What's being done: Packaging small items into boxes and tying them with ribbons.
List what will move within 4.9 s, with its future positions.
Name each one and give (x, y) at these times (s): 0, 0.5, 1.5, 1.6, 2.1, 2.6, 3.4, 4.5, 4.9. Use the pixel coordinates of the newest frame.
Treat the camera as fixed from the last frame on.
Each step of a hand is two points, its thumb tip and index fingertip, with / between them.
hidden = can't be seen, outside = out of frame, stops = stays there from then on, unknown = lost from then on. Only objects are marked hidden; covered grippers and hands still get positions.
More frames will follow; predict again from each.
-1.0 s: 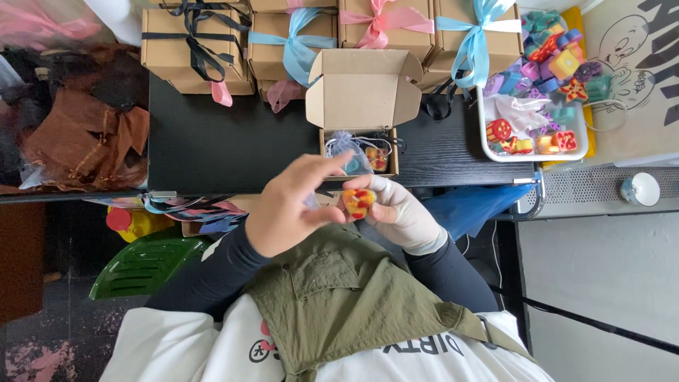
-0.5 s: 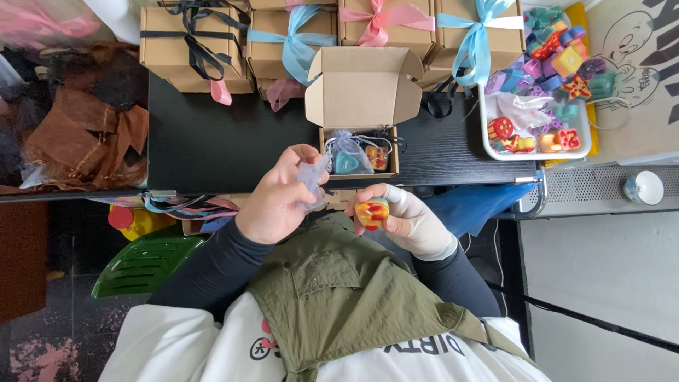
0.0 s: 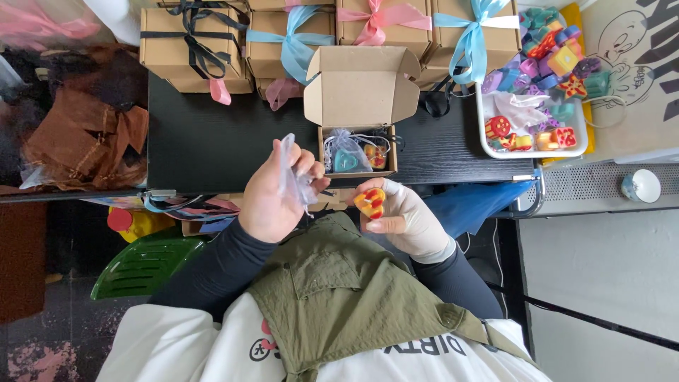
red and yellow heart-shaped soap: (370, 203) (362, 230) (382, 239) (377, 236) (384, 253) (376, 210) (349, 195) (292, 196) (325, 214)
sheer lavender drawstring pouch: (296, 178) (310, 193) (328, 235) (326, 228) (345, 229) (350, 203) (346, 194) (296, 193) (336, 209)
left hand: (275, 144)/(294, 167) (260, 160)/(307, 179) (318, 172)/(321, 211) (323, 171)/(319, 203) (349, 265)/(376, 233) (351, 211)/(352, 180) (358, 214)/(349, 180) (263, 145)/(280, 152) (321, 168)/(323, 172)
right hand: (376, 227)/(363, 189) (359, 263)/(349, 218) (388, 267)/(367, 232) (385, 265)/(365, 231) (390, 269)/(368, 241) (369, 234)/(375, 186) (349, 220)/(359, 202) (400, 270)/(418, 255) (341, 228)/(338, 209)

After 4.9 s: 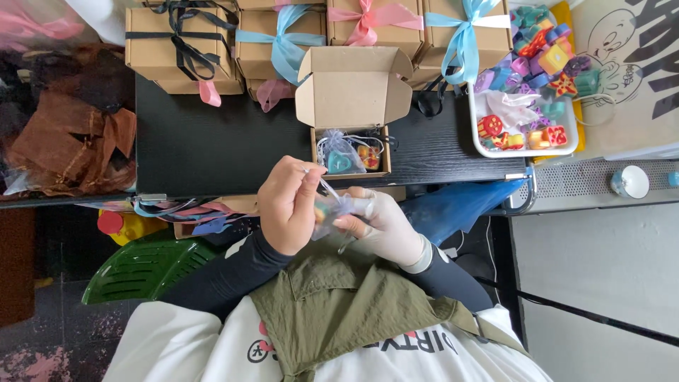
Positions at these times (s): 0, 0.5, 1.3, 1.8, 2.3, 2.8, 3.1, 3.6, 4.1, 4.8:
red and yellow heart-shaped soap: (321, 215) (336, 205) (361, 153) (349, 154) (356, 153) stops
sheer lavender drawstring pouch: (332, 210) (347, 197) (365, 150) (350, 150) (358, 149) stops
open cardboard box: (352, 112) (352, 112) (352, 112) (352, 112) (366, 116) (368, 121) (369, 125) (371, 123) (372, 125) (368, 143)
left hand: (317, 170)/(319, 174) (324, 165)/(325, 173) (353, 179)/(345, 170) (355, 182)/(345, 167) (356, 181)/(345, 158) (352, 202)/(308, 128) (348, 191)/(304, 115) (353, 195)/(314, 119) (353, 193)/(315, 119) (350, 192)/(282, 115)
right hand: (338, 230)/(334, 211) (333, 214)/(338, 191) (369, 142)/(374, 132) (359, 144)/(361, 132) (363, 149)/(390, 131) (372, 197)/(380, 177) (410, 153)/(425, 121) (364, 183)/(365, 172) (362, 186)/(377, 160) (438, 161)/(397, 117)

